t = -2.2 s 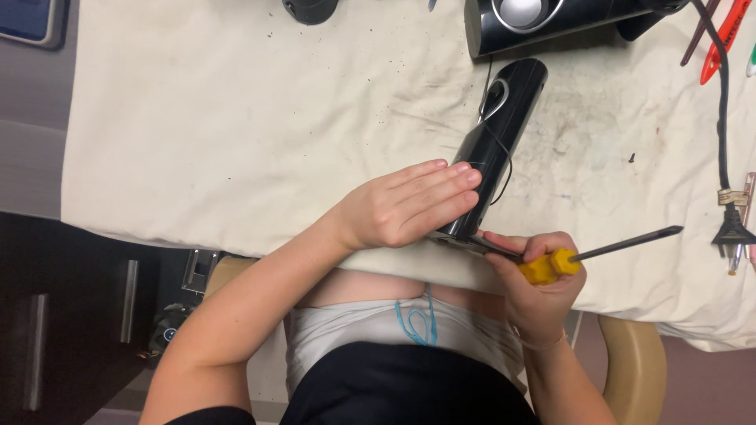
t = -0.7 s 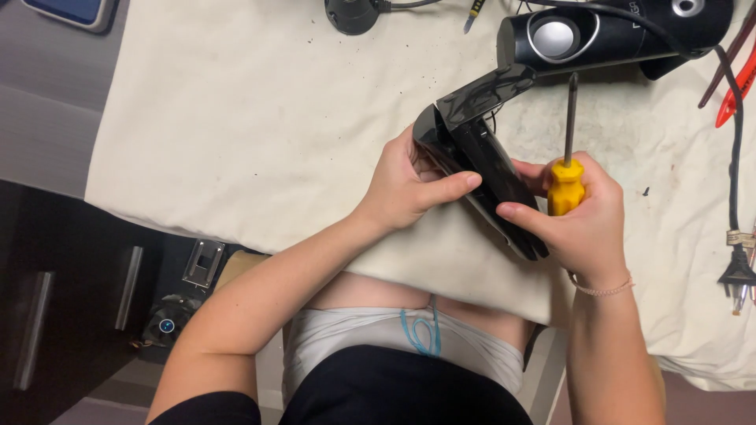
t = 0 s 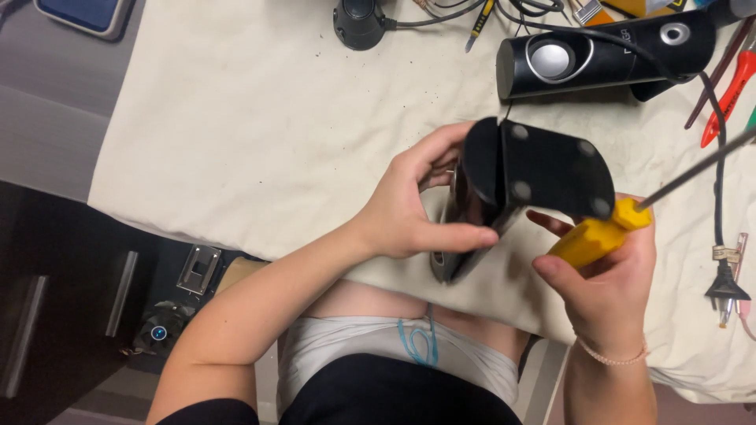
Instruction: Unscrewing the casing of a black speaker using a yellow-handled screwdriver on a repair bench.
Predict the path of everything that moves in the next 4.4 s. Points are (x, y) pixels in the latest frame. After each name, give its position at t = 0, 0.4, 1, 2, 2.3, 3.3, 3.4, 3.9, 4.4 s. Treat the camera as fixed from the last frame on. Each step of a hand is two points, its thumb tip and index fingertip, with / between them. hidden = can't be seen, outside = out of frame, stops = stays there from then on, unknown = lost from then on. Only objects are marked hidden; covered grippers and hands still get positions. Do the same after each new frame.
black speaker with stand: (482, 198) (498, 206) (413, 184) (424, 201) (427, 199) (426, 152) (424, 156) (440, 158) (442, 157)
yellow-handled screwdriver: (638, 210) (633, 211) (572, 219) (543, 218) (537, 214) (518, 175) (504, 170) stops
left hand: (490, 238)/(489, 130) (488, 260)/(512, 150) (435, 128)/(441, 155) (471, 174)/(472, 153) (472, 175)/(474, 146) (433, 110)/(426, 92) (423, 103)/(421, 91) (438, 117)/(439, 103) (448, 128)/(453, 108)
right hand: (542, 259)/(602, 198) (510, 248)/(574, 188) (585, 262)/(604, 230) (550, 243)/(576, 223) (611, 225)/(579, 222) (444, 255)/(464, 195) (450, 256)/(479, 241) (434, 265)/(468, 238) (430, 257)/(469, 239)

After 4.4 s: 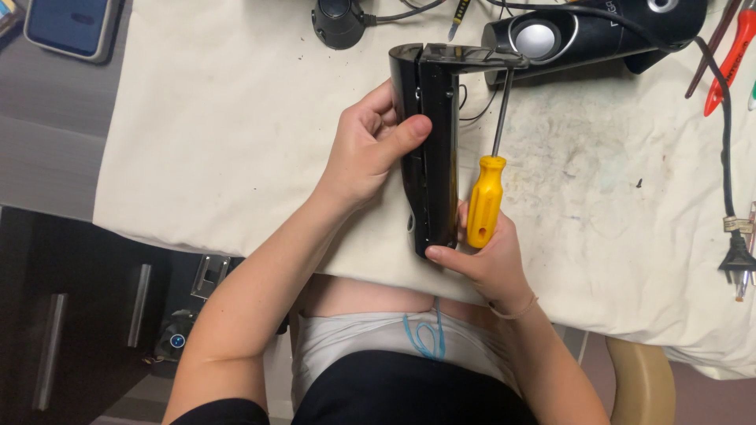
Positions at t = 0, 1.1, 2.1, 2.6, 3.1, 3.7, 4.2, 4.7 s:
black speaker with stand: (429, 151) (468, 178) (476, 126) (450, 118) (463, 122) (467, 120) (476, 122) (467, 115)
yellow-handled screwdriver: (493, 163) (752, 101) (534, 170) (468, 212) (466, 218) (474, 222) (478, 230) (534, 228)
left hand: (427, 121)/(433, 101) (425, 217)/(467, 115) (430, 187)/(459, 98) (381, 126)/(401, 107) (387, 125)/(417, 116) (432, 183)/(427, 120) (446, 196)/(439, 124) (398, 133)/(411, 109)
right hand: (427, 251)/(466, 230) (542, 184)/(595, 187) (443, 214)/(458, 208) (478, 250)/(498, 225) (486, 250)/(485, 236) (488, 245)/(482, 227) (478, 255)/(485, 230) (530, 247)/(550, 223)

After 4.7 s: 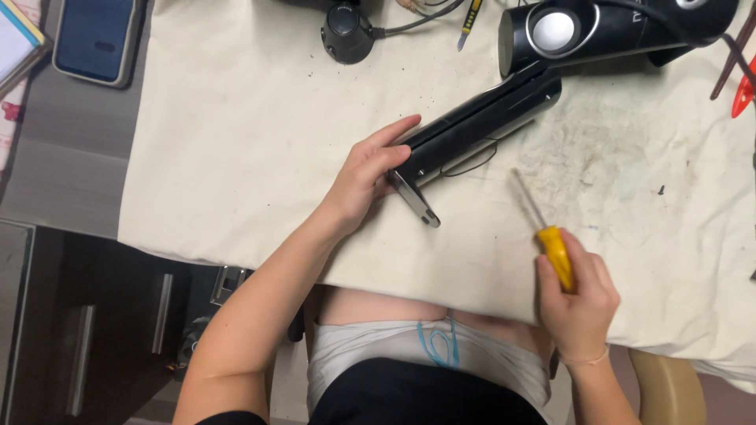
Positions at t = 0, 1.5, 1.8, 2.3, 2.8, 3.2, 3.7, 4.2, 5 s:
black speaker with stand: (476, 125) (544, 140) (530, 129) (529, 127) (513, 136) (521, 140) (536, 193) (548, 207) (551, 206)
yellow-handled screwdriver: (548, 236) (600, 192) stops
left hand: (406, 145)/(419, 120) (498, 238)/(505, 179) (491, 234)/(499, 172) (498, 230)/(489, 147) (489, 220)/(488, 143) (488, 223)/(491, 141) (539, 250)/(551, 131) (528, 260)/(563, 146) (523, 256)/(551, 147)
right hand: (545, 256)/(565, 231) (494, 234)/(520, 155) (486, 244)/(516, 151) (481, 241)/(517, 156) (476, 240)/(513, 160) (475, 242)/(517, 164) (492, 234)/(523, 178) (512, 269)/(591, 153) (501, 269)/(587, 157)

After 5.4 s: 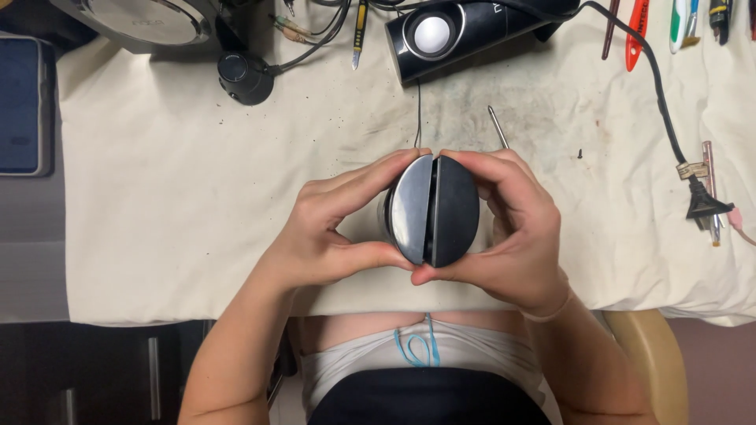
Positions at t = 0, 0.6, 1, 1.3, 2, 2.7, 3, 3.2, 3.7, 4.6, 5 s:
black speaker with stand: (433, 210) (369, 185) (306, 175) (302, 192) (290, 191) (295, 194) (292, 192) (291, 187) (286, 187) (281, 184) (277, 185)
yellow-handled screwdriver: (502, 136) (502, 136) (524, 174) (498, 187) (430, 188) (446, 168) (417, 183) (418, 171) (403, 177) (411, 150) (396, 151)
left hand: (416, 263)/(408, 158) (413, 227)/(350, 121) (285, 129)/(257, 72) (312, 152)/(308, 109) (322, 164)/(291, 100) (328, 166)/(295, 102) (324, 164)/(287, 100) (321, 155)/(278, 93) (319, 154)/(275, 92) (311, 146)/(267, 94) (306, 145)/(260, 95)
right hand: (414, 282)/(455, 155) (381, 315)/(398, 134) (524, 194)/(540, 182) (505, 217)/(535, 187) (499, 208)/(460, 202) (471, 180)/(451, 191) (448, 188)/(431, 180) (453, 223)/(458, 155) (441, 230)/(440, 199) (449, 223)/(493, 153) (438, 204)/(458, 136)

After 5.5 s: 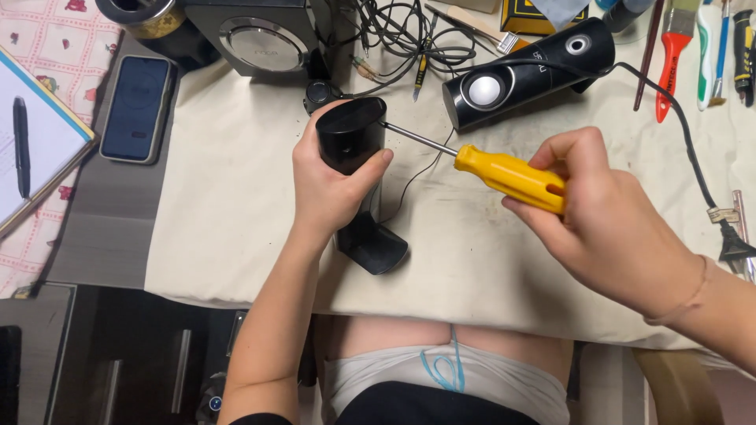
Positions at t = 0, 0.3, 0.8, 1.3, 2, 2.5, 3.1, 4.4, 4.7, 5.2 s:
black speaker with stand: (357, 181) (358, 182) (358, 181) (361, 160) (330, 173) (411, 185) (427, 187) (415, 179) stops
yellow-handled screwdriver: (469, 159) (469, 155) (473, 158) (527, 172) (571, 176) (667, 196) (441, 223) (361, 218) (368, 209) (375, 218)
left hand: (385, 152)/(355, 107) (388, 155)/(358, 110) (389, 155)/(357, 108) (376, 158)/(354, 108) (400, 220)/(409, 163) (390, 223)/(342, 151) (391, 230)/(367, 187) stops
right hand: (515, 208)/(546, 165) (503, 202)/(532, 142) (521, 175)/(514, 172) (583, 166)/(559, 217) (631, 181)/(591, 220) (741, 251)/(744, 206) (484, 238)/(519, 234) (382, 252)/(394, 244) (390, 235)/(410, 199) (437, 262)/(417, 256)

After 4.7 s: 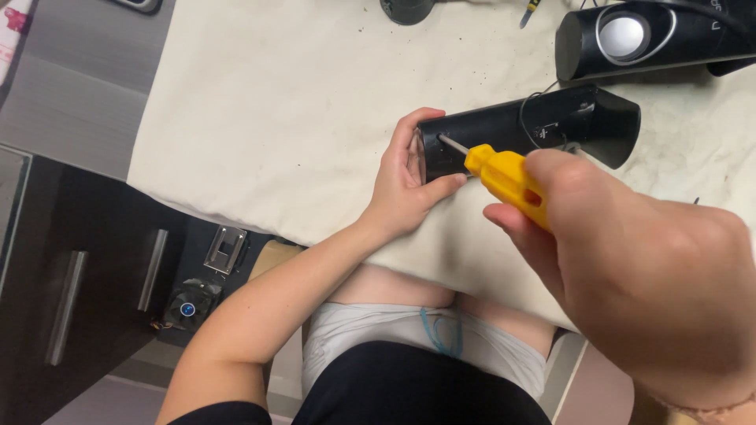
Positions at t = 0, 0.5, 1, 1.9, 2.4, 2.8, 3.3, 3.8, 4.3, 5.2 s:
black speaker with stand: (520, 132) (521, 135) (526, 136) (542, 123) (543, 128) (541, 130) (539, 123) (541, 126) (541, 122) (548, 132)
yellow-handled screwdriver: (481, 161) (484, 174) (506, 215) (512, 250) (507, 254) (522, 252) (514, 249) (510, 256) (512, 247) (551, 249)
left hand: (465, 178)/(444, 116) (465, 181)/(445, 120) (469, 185)/(452, 130) (477, 194)/(468, 141) (477, 194)/(472, 144) (477, 194)/(474, 147) (477, 194)/(472, 145) (476, 192)/(475, 145) (477, 193)/(473, 144) (467, 199)/(477, 162)
right hand: (503, 203)/(549, 163) (555, 252)/(538, 240) (519, 271)/(555, 247) (511, 323)/(571, 283) (544, 295)/(543, 276) (545, 303)/(584, 284) (540, 299)/(574, 288) (514, 312)/(543, 278) (534, 278)/(545, 253) (587, 271)/(539, 272)

